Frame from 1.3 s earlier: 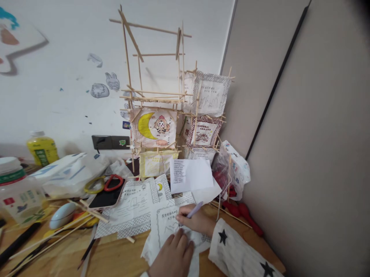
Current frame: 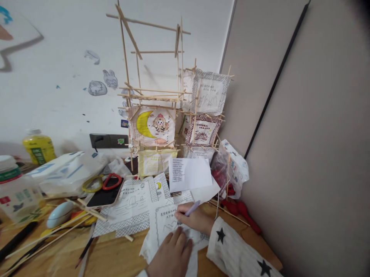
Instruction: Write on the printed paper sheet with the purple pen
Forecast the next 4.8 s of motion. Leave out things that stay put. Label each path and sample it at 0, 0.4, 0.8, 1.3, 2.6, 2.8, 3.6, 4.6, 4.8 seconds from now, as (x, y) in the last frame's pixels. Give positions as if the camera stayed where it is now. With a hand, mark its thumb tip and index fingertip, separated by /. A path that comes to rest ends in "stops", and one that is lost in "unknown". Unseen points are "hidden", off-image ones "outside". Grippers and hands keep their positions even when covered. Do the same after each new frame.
right hand: (176, 214)/(182, 221) (175, 215)/(181, 221) (174, 221)/(177, 223) (173, 225)/(177, 225) (175, 218)/(181, 222) stops

